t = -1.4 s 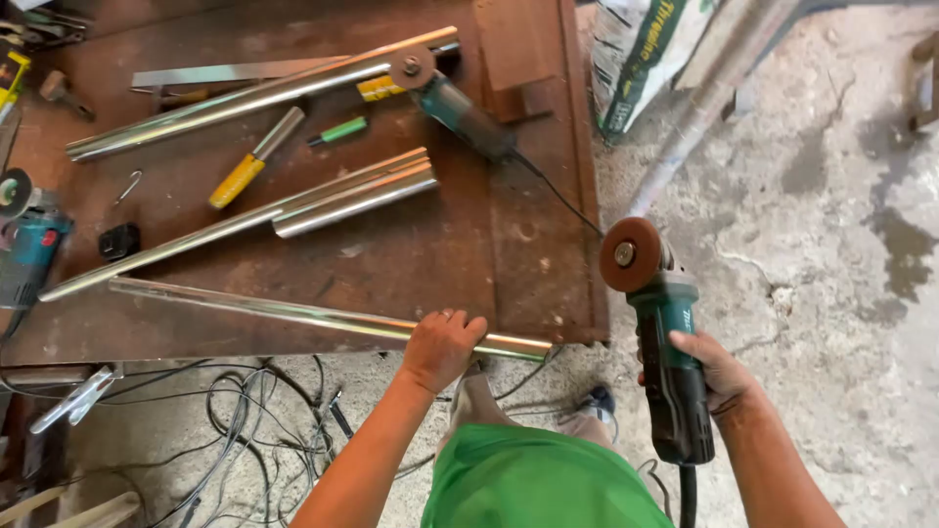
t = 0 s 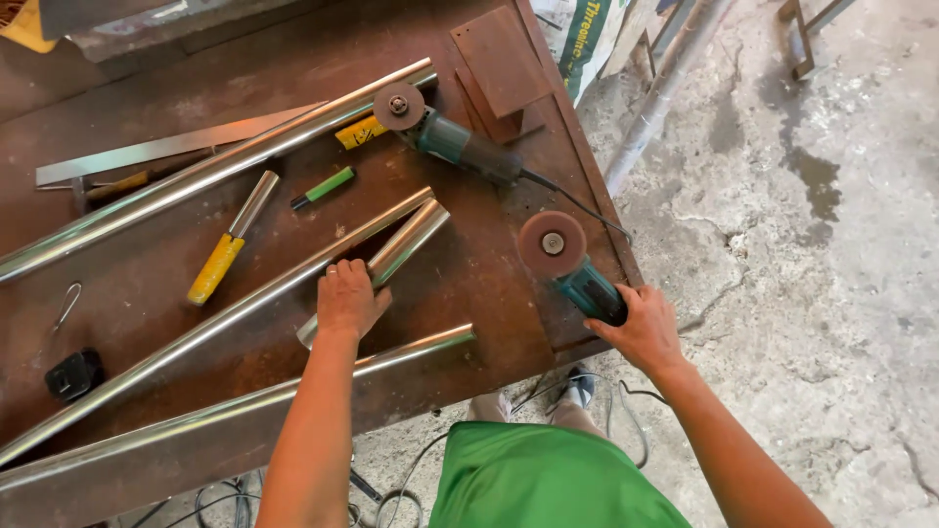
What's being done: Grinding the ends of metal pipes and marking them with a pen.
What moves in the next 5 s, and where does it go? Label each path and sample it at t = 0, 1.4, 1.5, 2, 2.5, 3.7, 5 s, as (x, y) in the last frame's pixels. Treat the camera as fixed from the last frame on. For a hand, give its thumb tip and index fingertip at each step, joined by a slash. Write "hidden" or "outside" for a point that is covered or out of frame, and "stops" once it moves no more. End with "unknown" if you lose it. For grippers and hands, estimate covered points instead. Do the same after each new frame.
teal angle grinder with large brown disc: (588, 287) (601, 347) stops
long thin steel pipe: (242, 405) (223, 396) (203, 401) (183, 395) (184, 382) (117, 495) (164, 466)
short wide steel pipe: (376, 273) (492, 291) (494, 287) (476, 273) (475, 235) (447, 288) (441, 328)
left hand: (389, 295)/(359, 275) (415, 312)/(401, 285) (411, 304)/(398, 278) (399, 284)/(373, 266) (399, 282)/(374, 254) (318, 367)/(335, 372) (396, 341)/(392, 346)
right hand: (591, 327)/(615, 289) (483, 250)/(481, 227) (484, 249)/(481, 235) (434, 217)/(461, 249) (439, 186)/(452, 216) (473, 339)/(460, 256) (440, 333)/(442, 257)

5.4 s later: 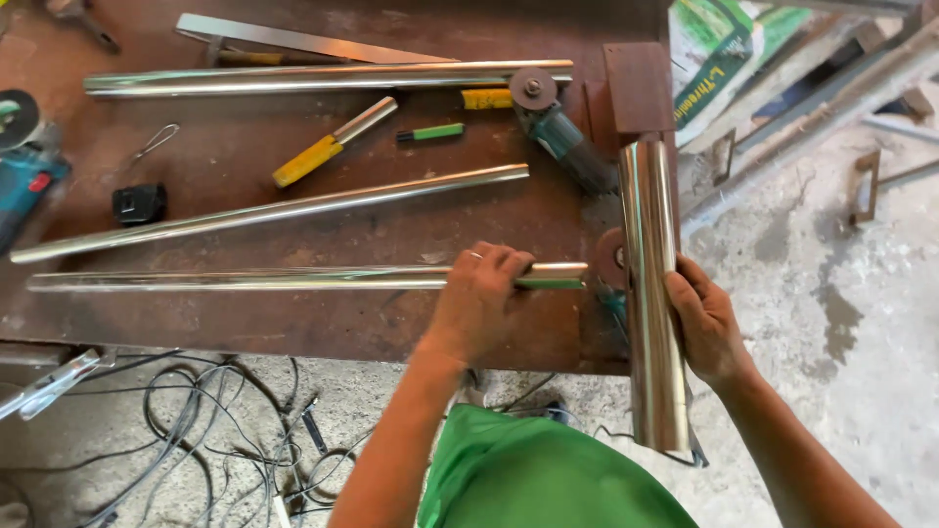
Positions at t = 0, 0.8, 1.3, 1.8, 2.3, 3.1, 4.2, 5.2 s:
long thin steel pipe: (308, 279) (292, 265) (305, 257) (305, 277) (299, 245) (252, 196) (470, 218) (470, 218)
long thin steel pipe: (271, 213) (271, 213) (271, 213) (271, 213) (271, 213) (271, 213) (263, 197) (435, 180)
short wide steel pipe: (653, 293) (604, 256) (609, 273) (643, 281) (559, 290) (373, 211) (394, 191) (394, 191)
yellow pipe template sleeve with black writing: (487, 98) (487, 98) (487, 98) (487, 98) (487, 98) (487, 98) hidden (674, 211)
left hand: (521, 300)/(530, 264) (534, 280)/(532, 253) (532, 258)/(524, 254) (528, 297)/(527, 278) (431, 283)/(406, 257) (311, 253)/(275, 224) (377, 203)/(370, 186) (433, 201)/(426, 159)
right hand: (674, 279)/(654, 253) (595, 251)/(610, 202) (594, 223)/(595, 253) (646, 260)/(638, 272) (546, 310)/(546, 256) (384, 226)/(366, 192) (455, 105)/(455, 98) (732, 201)/(710, 194)

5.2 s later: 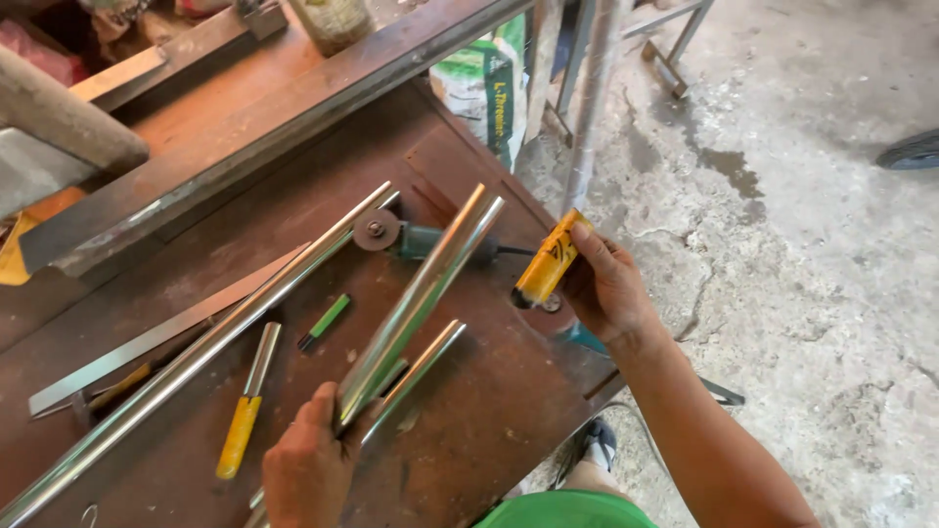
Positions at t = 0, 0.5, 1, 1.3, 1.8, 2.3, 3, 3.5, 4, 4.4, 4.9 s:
long thin steel pipe: (352, 399) (467, 411) (482, 429) (484, 429) (488, 441) (485, 445) (482, 449) (477, 455) (470, 450) (460, 444) (465, 440)
yellow pipe template sleeve with black writing: (550, 260) (694, 242) (750, 224) (742, 228) (753, 234) (750, 233) (763, 235) (770, 230) (800, 232) (770, 213) (764, 212)
left hand: (366, 413)/(330, 388) (480, 407)/(450, 381) (498, 417)/(469, 391) (500, 418)/(470, 393) (512, 431)/(488, 406) (514, 441)/(495, 410) (519, 453)/(503, 425) (516, 456)/(498, 423) (512, 458)/(497, 438) (490, 433)/(463, 414) (509, 432)/(487, 426)
right hand: (583, 233)/(564, 235) (752, 220)/(708, 189) (794, 198)/(791, 181) (785, 206)/(782, 183) (802, 184)/(794, 196) (794, 182)/(792, 186) (801, 189)/(802, 182) (795, 184)/(786, 180) (842, 209)/(830, 213) (770, 177)/(777, 173) (750, 195)/(762, 209)

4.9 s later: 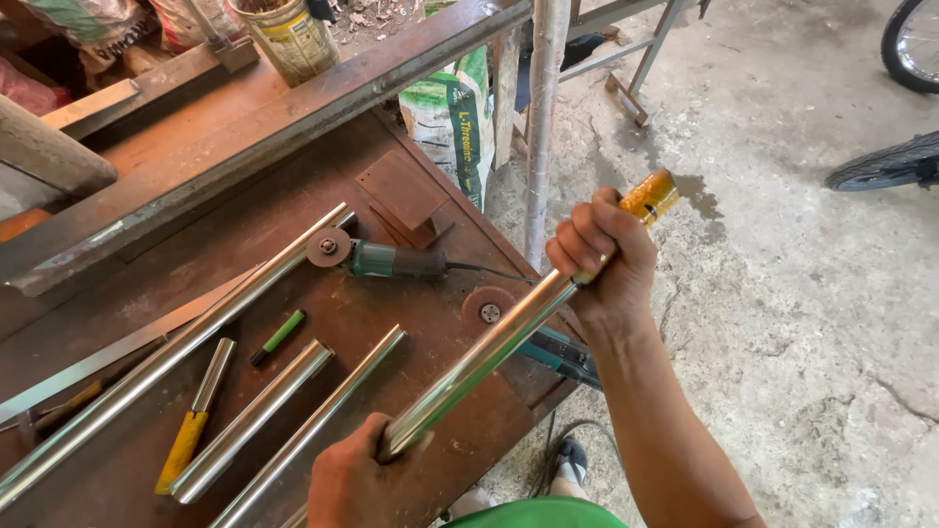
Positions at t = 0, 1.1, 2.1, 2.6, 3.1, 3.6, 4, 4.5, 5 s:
long thin steel pipe: (377, 450) (366, 456) (356, 453) (326, 479) outside outside outside outside outside
yellow pipe template sleeve with black writing: (624, 224) (625, 195) (603, 199) (512, 283) (459, 377) (440, 390) stops
green marker pen: (280, 334) (280, 334) (280, 334) (280, 334) (280, 334) (280, 334) (299, 317) (514, 404) (536, 395)
black marker cap: (258, 356) (258, 356) (258, 356) (258, 356) (258, 356) (315, 380) (372, 405) (465, 444) (420, 424)
left hand: (422, 442)/(400, 437) (398, 441)/(382, 437) (391, 428)/(374, 418) (376, 439)/(359, 431) (371, 486)/(353, 479) (287, 360)/(269, 353) (292, 352)/(284, 335) (486, 442)/(458, 457) (358, 418)/(348, 444)
right hand: (600, 208)/(614, 221) (557, 218)/(571, 219) (529, 234)/(543, 257) (466, 284)/(476, 288) (428, 398)/(433, 404) (449, 417)/(449, 420) (443, 406)/(439, 402) (507, 390)/(507, 409) unknown

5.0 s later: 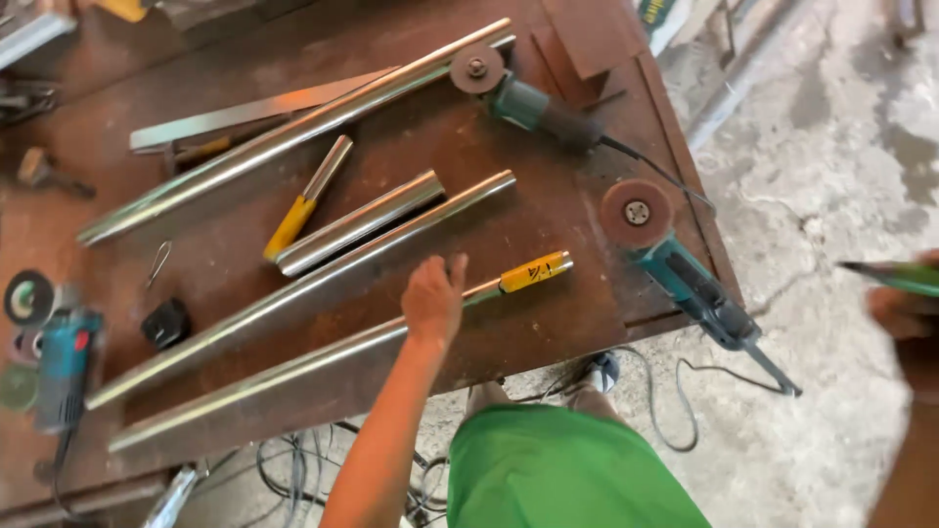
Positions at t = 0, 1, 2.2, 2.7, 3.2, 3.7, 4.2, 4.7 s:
long thin steel pipe: (345, 349) (383, 353) (478, 355) (488, 365) (504, 372) (499, 366) stops
yellow pipe template sleeve with black writing: (533, 273) (579, 279) (617, 323) (621, 339) (615, 343) (616, 344) stops
green marker pen: (658, 311) (720, 314) (664, 354) (670, 370) (661, 359) (670, 360) (675, 366) (676, 369)
black marker cap: (533, 292) (463, 241) stops
left hand: (460, 261)/(443, 280) (558, 312)/(541, 285) (596, 353)/(597, 341) (603, 373)/(602, 351) (612, 383)/(618, 343) (598, 385)/(612, 340) (603, 384)/(619, 342) (606, 384)/(621, 346)

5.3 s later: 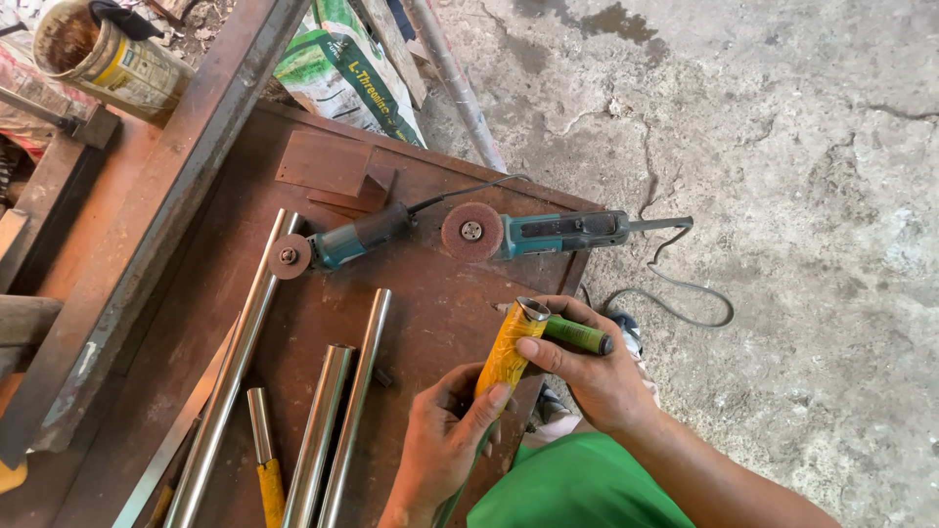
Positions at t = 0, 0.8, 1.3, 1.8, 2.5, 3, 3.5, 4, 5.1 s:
long thin steel pipe: (461, 469) (458, 470) (440, 438) (440, 439) (440, 439) (441, 443) (439, 443) (435, 444) (446, 466)
yellow pipe template sleeve with black writing: (508, 352) (505, 353) (480, 337) (483, 338) (486, 342) stops
green marker pen: (562, 330) (559, 335) (609, 326) (601, 329) (599, 333) (591, 332) (596, 332) (598, 334) (615, 328)
left hand: (503, 392)/(507, 376) (496, 393)/(504, 379) (489, 377)/(459, 349) (494, 379)/(459, 340) (496, 382)/(466, 344) (497, 384)/(463, 346) (497, 384)/(462, 346) (495, 385)/(463, 348) (488, 392)/(479, 358)
right hand: (528, 351)/(524, 313) (520, 357)/(519, 318) (566, 333)/(570, 293) (565, 332)/(563, 303) (556, 339)/(555, 308) (553, 338)/(550, 308) (554, 337)/(551, 308) (557, 339)/(556, 313) (576, 333)/(571, 312)

